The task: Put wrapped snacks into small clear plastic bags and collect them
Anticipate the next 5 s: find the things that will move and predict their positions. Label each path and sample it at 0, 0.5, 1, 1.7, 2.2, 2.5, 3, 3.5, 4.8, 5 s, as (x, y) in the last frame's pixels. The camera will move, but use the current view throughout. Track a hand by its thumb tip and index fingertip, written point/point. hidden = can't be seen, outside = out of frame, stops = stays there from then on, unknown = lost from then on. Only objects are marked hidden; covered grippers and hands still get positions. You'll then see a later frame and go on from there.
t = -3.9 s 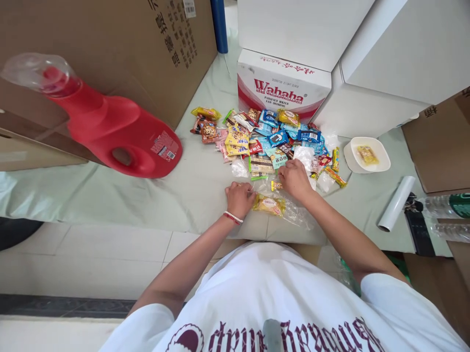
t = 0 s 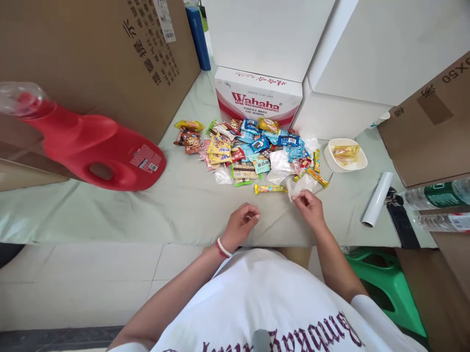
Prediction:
clear plastic bag: (295, 189) (289, 203) (281, 199) (268, 206) (262, 204) (269, 209) (267, 209) (265, 205) (255, 213) (259, 212)
left hand: (261, 216)/(260, 215) (286, 210)/(284, 211) (267, 200)/(262, 203) (246, 191)/(241, 196) (255, 199)/(252, 202) (247, 200)/(246, 204) (258, 200)/(255, 203) (252, 198)/(251, 202) (244, 199)/(242, 207) (238, 201)/(239, 205)
right hand: (292, 197)/(295, 201) (285, 217)/(283, 218) (295, 206)/(295, 209) (291, 200)/(291, 203) (268, 209)/(271, 204) (274, 201)/(275, 201) (281, 202)/(280, 201) (273, 217)/(267, 194) (264, 210)/(255, 208) (245, 223)/(247, 213)

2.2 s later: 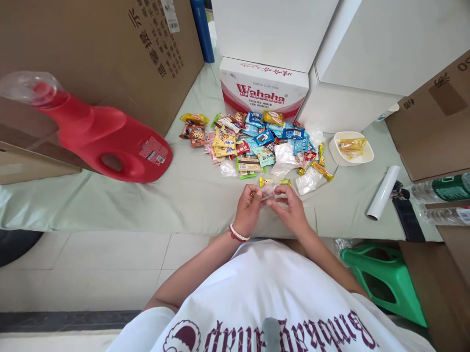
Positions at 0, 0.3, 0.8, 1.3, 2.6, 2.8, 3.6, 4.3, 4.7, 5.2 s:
clear plastic bag: (269, 194) (276, 198) (274, 198) (273, 193) (263, 202) (267, 200) (256, 205) (256, 204) (256, 204) (242, 207)
left hand: (262, 189)/(258, 193) (254, 190)/(252, 194) (265, 190)/(261, 194) (259, 188)/(258, 192) (250, 190)/(248, 198) (244, 192)/(245, 196) (221, 196)/(220, 204) (211, 205)/(202, 202) (246, 208)/(247, 193) (244, 220)/(245, 202)
right hand: (274, 200)/(277, 195) (280, 192)/(280, 192) (287, 193)/(286, 193) (280, 207)/(273, 185) (269, 201)/(260, 199) (252, 213)/(253, 204) (297, 194)/(300, 200) (288, 192)/(291, 199) (299, 196)/(301, 204) (254, 171)/(251, 159)

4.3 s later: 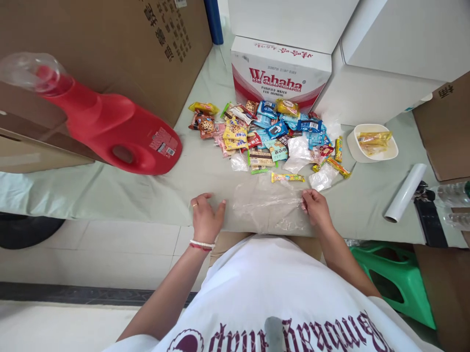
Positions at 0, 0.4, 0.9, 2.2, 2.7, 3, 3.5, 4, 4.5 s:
clear plastic bag: (270, 204) (270, 204) (258, 208) (258, 208) (265, 215) (268, 208) (269, 200) (271, 206) (271, 204)
green-edged wafer packet: (261, 159) (261, 159) (258, 161) (267, 207) (270, 210) (272, 207) (270, 199) (273, 210) (273, 207)
thin yellow candy stick: (288, 178) (288, 178) (288, 178) (288, 178) (288, 178) (288, 178) (289, 185) (279, 187) (280, 190)
left hand: (221, 201)/(212, 198) (256, 204)/(257, 189) (254, 217)/(255, 199) (236, 239)/(249, 231) (231, 200)/(234, 202) (259, 236)/(253, 220) (227, 202)/(231, 195) (267, 208)/(271, 209) (268, 199)/(271, 201)
right hand: (301, 190)/(303, 197) (312, 194)/(314, 202) (265, 166)/(261, 154) (281, 241)/(273, 227) (302, 212)/(298, 213) (296, 199)/(297, 203) (301, 184)/(296, 183) (273, 193)/(272, 186) (274, 184)/(273, 188)

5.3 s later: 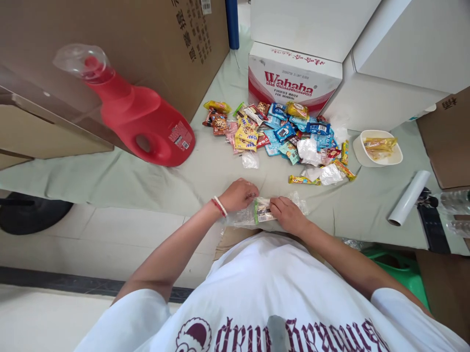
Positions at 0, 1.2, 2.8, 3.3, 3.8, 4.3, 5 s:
clear plastic bag: (264, 212) (282, 207) (382, 152) (386, 149) stops
green-edged wafer packet: (266, 211) (279, 207) (383, 151) (387, 149) stops
thin yellow candy stick: (303, 180) (303, 180) (303, 180) (303, 178) (306, 176) (311, 172) (311, 172)
clear plastic bag: (250, 160) (250, 160) (250, 160) (266, 161) (291, 177) (268, 189) (273, 199)
left hand: (254, 199)/(258, 201) (273, 210)/(276, 207) (232, 213)/(222, 208) (265, 165)/(261, 155) (283, 178)/(282, 182) (260, 165)/(257, 174) (275, 169)/(269, 176)
right hand: (272, 210)/(268, 209) (300, 199)/(300, 193) (387, 139)/(392, 148) (315, 183)/(311, 182) (288, 181)/(290, 171) (306, 184)/(302, 184) (281, 196)/(281, 196)

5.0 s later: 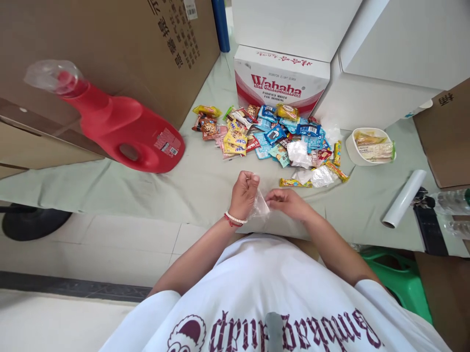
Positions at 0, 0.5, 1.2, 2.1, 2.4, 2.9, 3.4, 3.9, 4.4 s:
clear plastic bag: (259, 204) (294, 201) (287, 199) (276, 203) (278, 202) (281, 201) (290, 191) (293, 191) (296, 190)
left hand: (259, 175)/(255, 181) (261, 183)/(264, 192) (268, 178)/(265, 187) (268, 178)/(266, 193) (250, 169)/(244, 177) (275, 185)/(272, 191) (281, 187)/(278, 197) (283, 187)/(279, 194) unknown
right hand: (267, 201)/(268, 200) (291, 176)/(295, 177) (292, 177)/(295, 180) (288, 198)/(283, 188) (291, 189)/(294, 193) (290, 189)/(293, 193) (304, 189)/(306, 193) (307, 191)/(307, 195) (308, 193)/(308, 198)

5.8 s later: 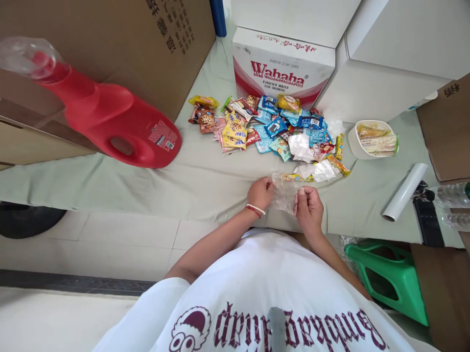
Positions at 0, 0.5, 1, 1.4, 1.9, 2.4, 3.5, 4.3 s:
clear plastic bag: (284, 194) (271, 204) (267, 194) (265, 199) (265, 199) (265, 199) (262, 192) (255, 183)
small yellow snack packets: (234, 132) (234, 132) (234, 132) (234, 132) (228, 134) (260, 195) stops
left hand: (276, 182)/(272, 186) (235, 180)/(231, 188) (243, 191)/(244, 180) (244, 208)/(244, 191) (242, 206)/(243, 190) (242, 208)/(241, 190) (237, 184)/(233, 187) (260, 198)/(263, 198)
right hand: (301, 190)/(300, 194) (308, 195)/(309, 200) (297, 186)/(294, 186) (286, 159)/(285, 156) (235, 149)/(235, 133) (261, 203)/(263, 188) (282, 176)/(283, 172) (270, 198)/(263, 196)

